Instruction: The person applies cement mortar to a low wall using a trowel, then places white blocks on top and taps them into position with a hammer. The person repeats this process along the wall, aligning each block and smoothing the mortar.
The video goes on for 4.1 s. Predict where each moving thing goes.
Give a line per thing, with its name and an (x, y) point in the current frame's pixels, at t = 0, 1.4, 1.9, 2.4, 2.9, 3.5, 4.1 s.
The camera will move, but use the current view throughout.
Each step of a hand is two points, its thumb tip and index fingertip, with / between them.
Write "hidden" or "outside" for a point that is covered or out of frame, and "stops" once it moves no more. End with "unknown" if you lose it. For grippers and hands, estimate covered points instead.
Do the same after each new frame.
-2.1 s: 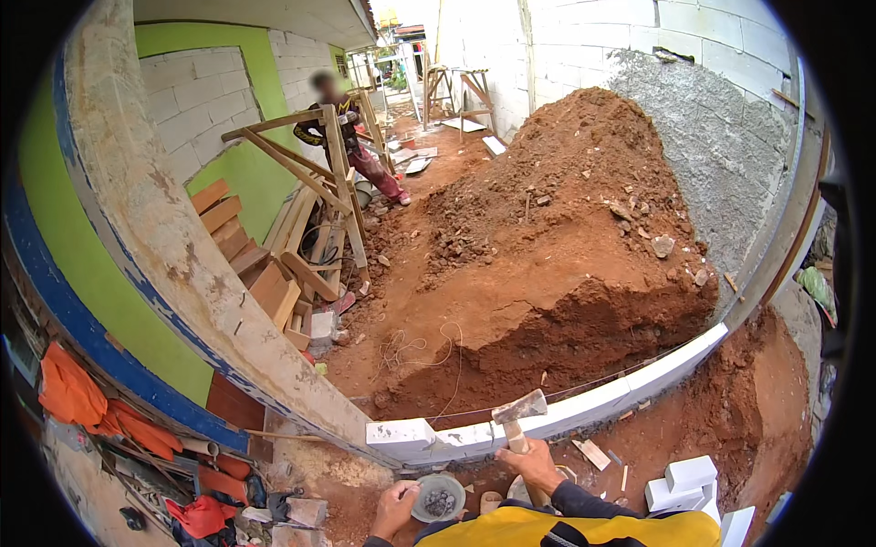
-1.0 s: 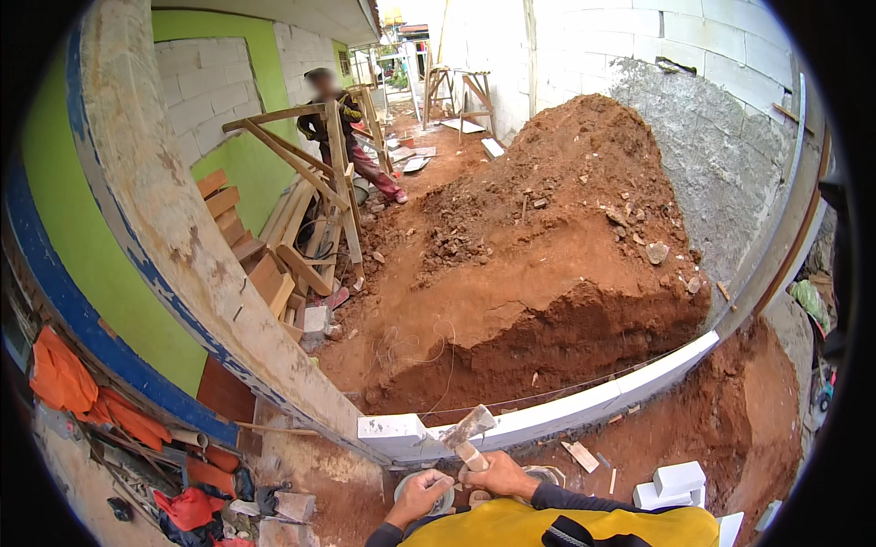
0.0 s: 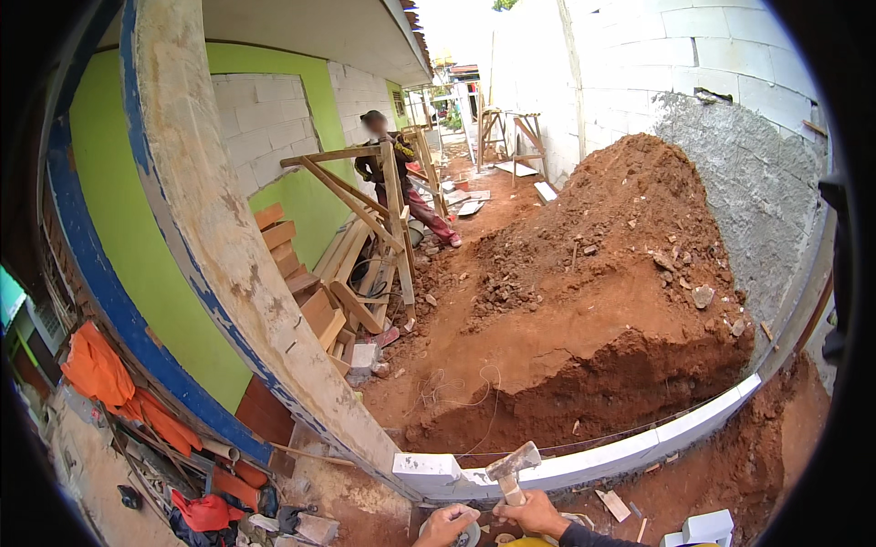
hatchet with wooden handle: (511, 484) (515, 484) (525, 479) (529, 485) (506, 503) (463, 488) (439, 487)
small metal nail: hidden hidden hidden (496, 506) (426, 468) (419, 465) (417, 463)
left hand: (474, 513)/(476, 513) (481, 515)/(478, 522) (475, 512)/(472, 513) (484, 511)/(496, 506) (420, 464)/(425, 465) (413, 463)/(416, 463) (411, 462)/(414, 463)
right hand: (495, 512)/(496, 513) (498, 508)/(502, 513) (506, 501)/(511, 506) (503, 499)/(505, 504) (490, 522)/(499, 514) (466, 515)/(470, 512) (435, 512)/(443, 512)

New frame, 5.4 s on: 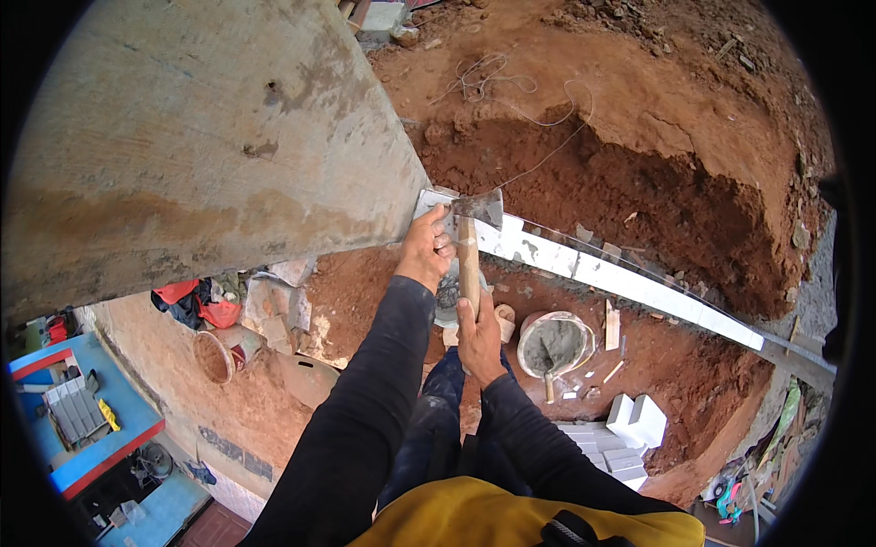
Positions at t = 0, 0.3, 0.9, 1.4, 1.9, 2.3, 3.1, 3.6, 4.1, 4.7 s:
hatchet with wooden handle: (468, 249) (478, 253) (482, 255) (469, 248) (468, 244) (476, 246) (448, 246) (483, 247) (490, 248) (477, 239)
left hand: (438, 203)/(444, 208) (437, 203)/(442, 209) (426, 227)/(430, 238) (434, 222)/(436, 229) (435, 222)/(439, 231) (434, 223)/(438, 233) (438, 223)/(442, 229) (435, 224)/(437, 231) stops
right hand: (462, 302)/(471, 290) (465, 301)/(473, 289) (469, 299)/(473, 291) (466, 289)/(455, 300) (460, 286)/(452, 297) (461, 287)/(451, 298) (448, 290)/(441, 302) (468, 286)/(454, 292) (463, 286)/(453, 292) (460, 285)/(452, 290)

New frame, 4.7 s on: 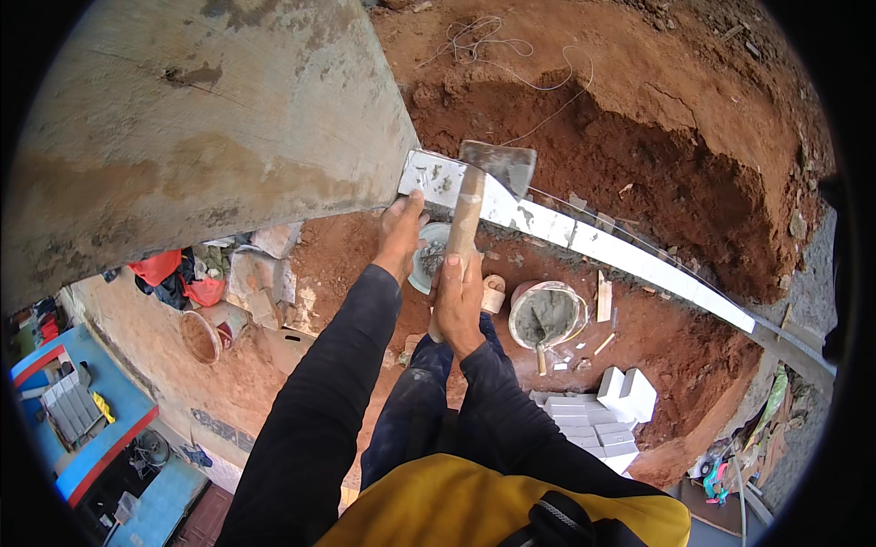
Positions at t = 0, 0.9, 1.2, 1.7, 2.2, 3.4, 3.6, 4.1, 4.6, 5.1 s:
hatchet with wooden handle: (471, 205) (448, 211) (437, 213) (479, 204) (449, 205) (459, 205) (478, 205) (554, 367) (531, 272) (530, 246)
left hand: (418, 190)/(420, 196) (416, 187)/(421, 192) (417, 190)/(421, 195) (418, 190)/(419, 196) (419, 189)/(422, 193) (425, 186)/(426, 187) (419, 187)/(419, 191) (456, 224)/(466, 159) (490, 200)/(495, 149) (491, 175)/(492, 154)
right hand: (452, 254)/(444, 260) (440, 257)/(433, 268) (444, 256)/(436, 268) (455, 249)/(447, 259) (444, 252)/(453, 258) (462, 241)/(484, 242) (490, 256)/(501, 266) (538, 382)/(541, 380) (527, 293)/(511, 304) (524, 266)/(509, 277)

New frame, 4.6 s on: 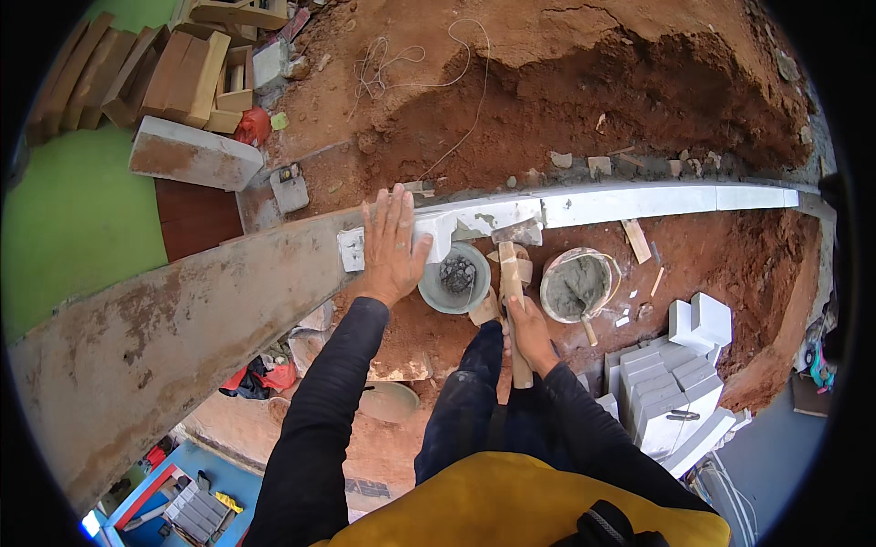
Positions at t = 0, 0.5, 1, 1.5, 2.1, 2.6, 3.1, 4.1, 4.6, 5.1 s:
hatchet with wooden handle: (511, 273) (500, 249) (469, 257) (517, 291) (471, 263) (476, 256) (501, 266) (480, 261) (541, 339) (585, 412)
left hand: (427, 237)/(404, 192) (418, 213)/(413, 191) (417, 215)/(416, 199) (420, 211)/(417, 189) (410, 201)/(410, 186) (415, 204)/(413, 186) (417, 203)/(417, 187) (414, 199)/(415, 182) (408, 188)/(403, 174) (410, 295)/(396, 271)
right hand: (511, 297)/(505, 309) (498, 272)/(492, 286) (461, 275)/(460, 291) (522, 328)/(536, 313) (486, 304)/(497, 278) (490, 298)/(504, 277) (498, 278)/(487, 297) (491, 298)/(512, 285) (547, 376)/(557, 372) (576, 418)/(580, 420)

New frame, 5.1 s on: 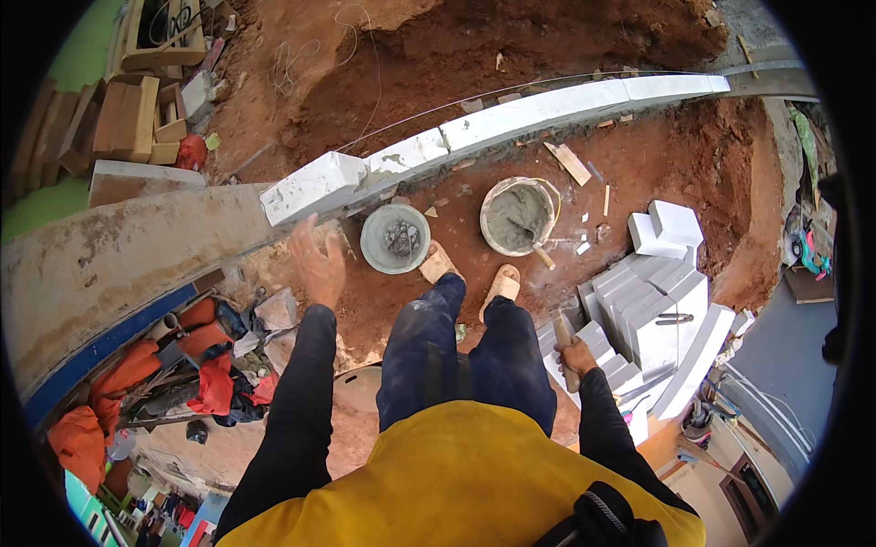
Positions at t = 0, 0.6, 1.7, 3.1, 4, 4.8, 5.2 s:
hatchet with wooden handle: (563, 335) (545, 290) hidden hidden hidden hidden hidden
mortar trowel: (528, 235) (528, 235) (510, 240) (407, 148) (467, 118) (483, 115) (438, 176)
left hand: (334, 237)/(316, 218) (461, 341)/(427, 305) (484, 242)/(477, 235) (501, 331)/(487, 320) (444, 251)/(430, 240) (367, 155)/(357, 151) (422, 255)/(410, 249)
right hand: (554, 343)/(560, 346) (541, 297)/(548, 304) (520, 244)/(519, 254) (468, 157)/(485, 148) (515, 136)/(533, 130) (523, 144)/(535, 139) (472, 193)/(479, 209)

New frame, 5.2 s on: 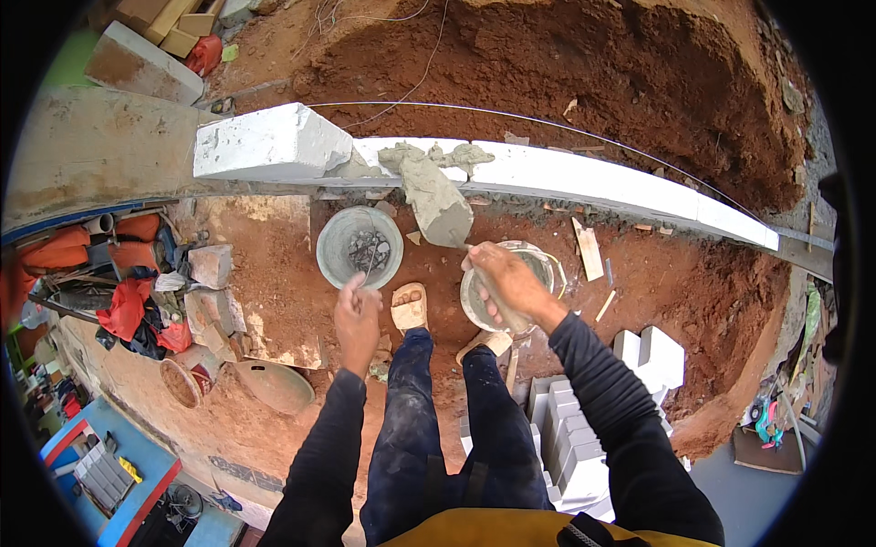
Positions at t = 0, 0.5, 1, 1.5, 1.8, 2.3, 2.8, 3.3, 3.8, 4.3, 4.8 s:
mortar trowel: (439, 205) (453, 191) (510, 206) (426, 196) (479, 180) (531, 188) (554, 203) (527, 257) (488, 298) (540, 271) (562, 233)
left hand: (374, 293)/(364, 277) (401, 383)/(393, 364) (430, 416)/(409, 382) (436, 425)/(417, 386) (436, 424)/(416, 383) (433, 424)/(416, 382) (432, 424)/(414, 381) (427, 425)/(410, 384) (424, 430)/(407, 389) (432, 425)/(414, 386) unknown
right hand: (473, 249)/(472, 271) (478, 241)/(500, 237) (545, 251)/(551, 248) (468, 250)/(485, 244) (512, 232)/(528, 226) (557, 243)/(558, 253) (554, 276)/(565, 273) (530, 304)/(541, 291) (487, 311)/(496, 313) (555, 320)/(556, 330) (575, 276)/(588, 277)

